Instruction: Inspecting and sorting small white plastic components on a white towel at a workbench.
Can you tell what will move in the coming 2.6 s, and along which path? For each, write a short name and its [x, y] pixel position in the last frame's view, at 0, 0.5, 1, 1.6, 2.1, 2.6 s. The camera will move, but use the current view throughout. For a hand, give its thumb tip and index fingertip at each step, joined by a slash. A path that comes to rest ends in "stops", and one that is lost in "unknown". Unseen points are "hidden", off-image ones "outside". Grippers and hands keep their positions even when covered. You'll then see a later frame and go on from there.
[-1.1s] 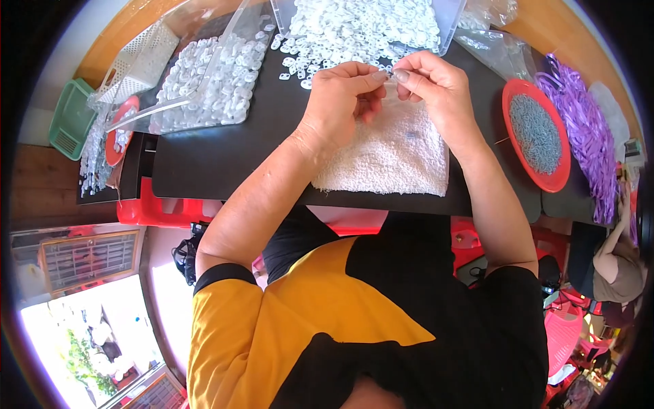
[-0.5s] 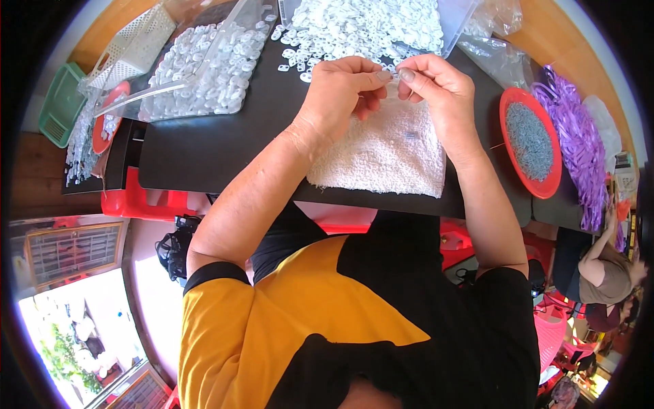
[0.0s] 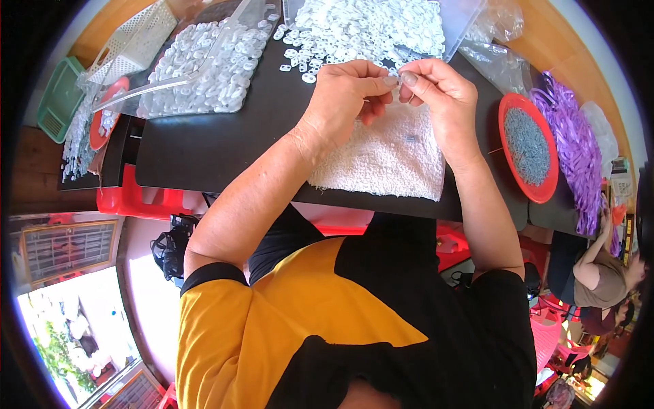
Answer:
right hand: [407, 76]/[401, 73] [404, 81]/[400, 79] [401, 77]/[399, 76] [403, 80]/[402, 80] [401, 75]/[396, 77] [363, 41]/[359, 33]

